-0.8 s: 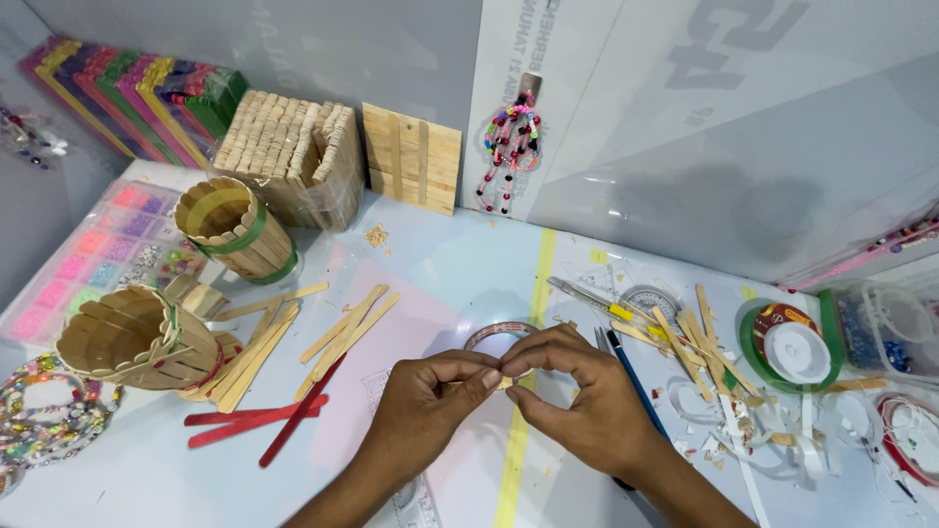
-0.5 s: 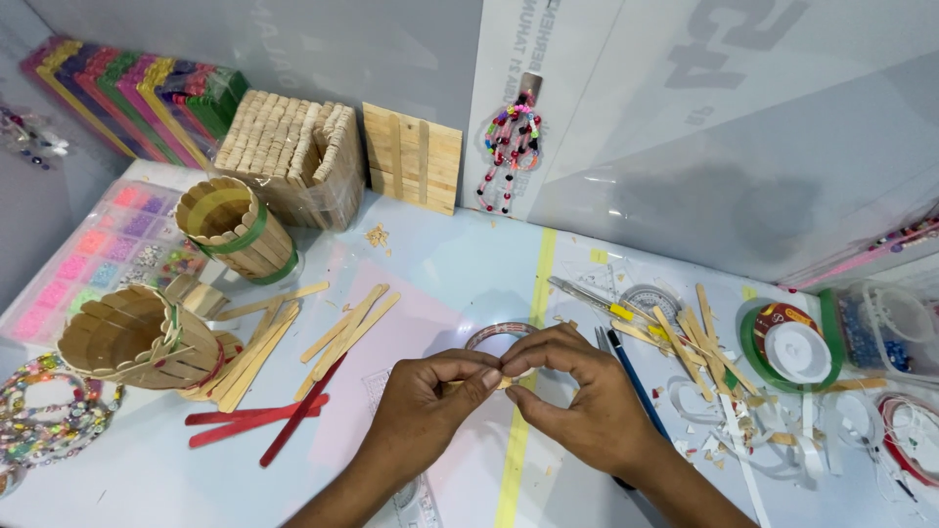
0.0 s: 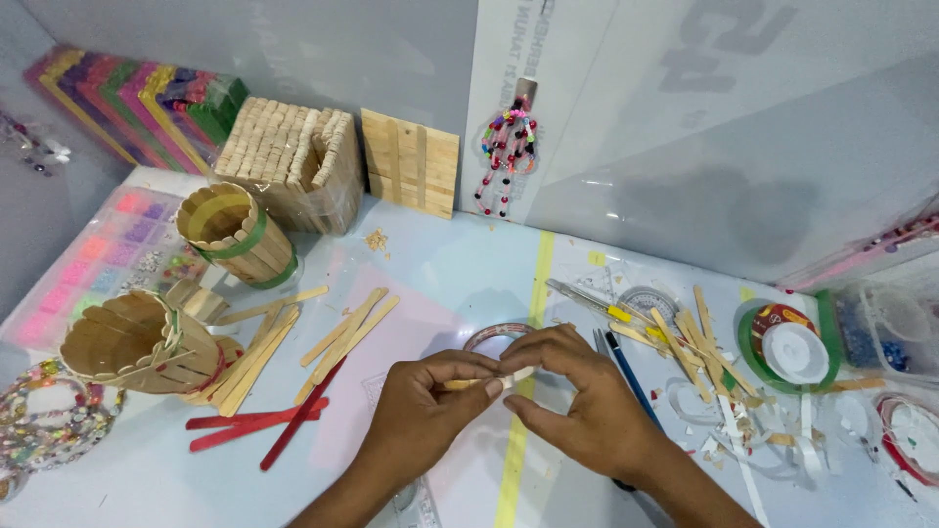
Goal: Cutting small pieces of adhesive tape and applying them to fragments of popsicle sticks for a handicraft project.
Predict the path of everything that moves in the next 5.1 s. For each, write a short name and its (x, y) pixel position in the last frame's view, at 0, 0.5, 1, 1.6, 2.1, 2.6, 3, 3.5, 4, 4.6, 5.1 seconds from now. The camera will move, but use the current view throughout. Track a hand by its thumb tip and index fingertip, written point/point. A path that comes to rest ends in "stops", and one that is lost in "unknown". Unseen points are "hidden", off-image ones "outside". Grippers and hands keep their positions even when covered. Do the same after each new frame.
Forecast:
roll of white double-sided tape: (499, 349) (509, 359) (514, 365) (508, 366) (511, 362) (509, 375) (512, 388) (513, 389) (504, 374) stops
small popsicle stick fragment: (469, 384) (460, 379) (463, 387) (482, 384) (498, 381) hidden hidden hidden hidden (508, 393) hidden
left hand: (498, 384)/(503, 381) (490, 380)/(495, 379) (490, 385)/(498, 392) (487, 380)/(493, 382) (490, 380)/(498, 387) (496, 383)/(507, 403) (513, 406)/(512, 423) (518, 414)/(519, 425) (493, 385)/(505, 407) (499, 393)/(510, 412) (506, 403)/(513, 415)
right hand: (505, 398)/(499, 371) (528, 380)/(516, 356) (527, 382)/(514, 361) (535, 365)/(521, 352) (538, 367)/(522, 351) (535, 378)/(518, 364) (534, 396)/(521, 391) (531, 385)/(529, 396) (617, 408)/(619, 419) (582, 395)/(582, 401) (567, 391)/(558, 377)

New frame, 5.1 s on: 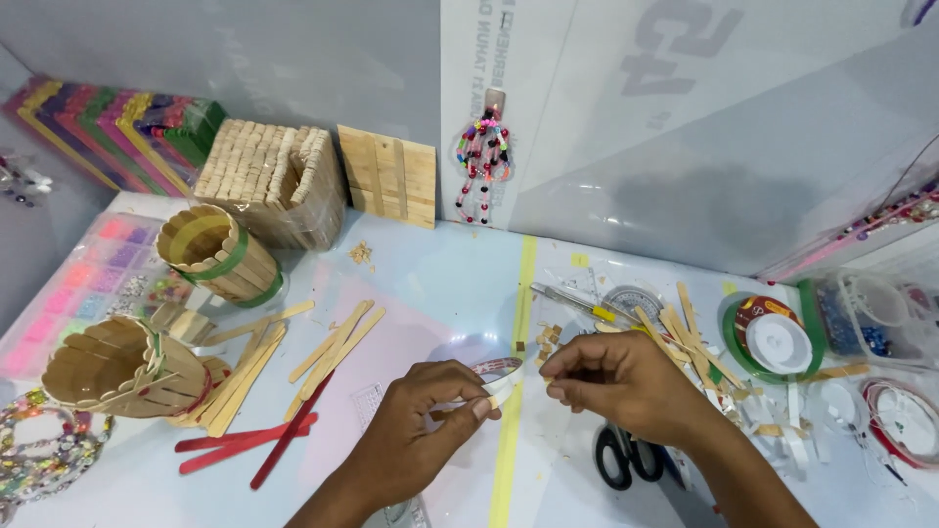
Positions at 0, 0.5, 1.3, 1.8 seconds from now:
small popsicle stick fragment: (549, 381) (530, 394) (502, 410) (501, 408)
right hand: (551, 391)/(541, 377) (534, 407)/(524, 392) (499, 421)/(497, 403) (498, 417)/(497, 402)

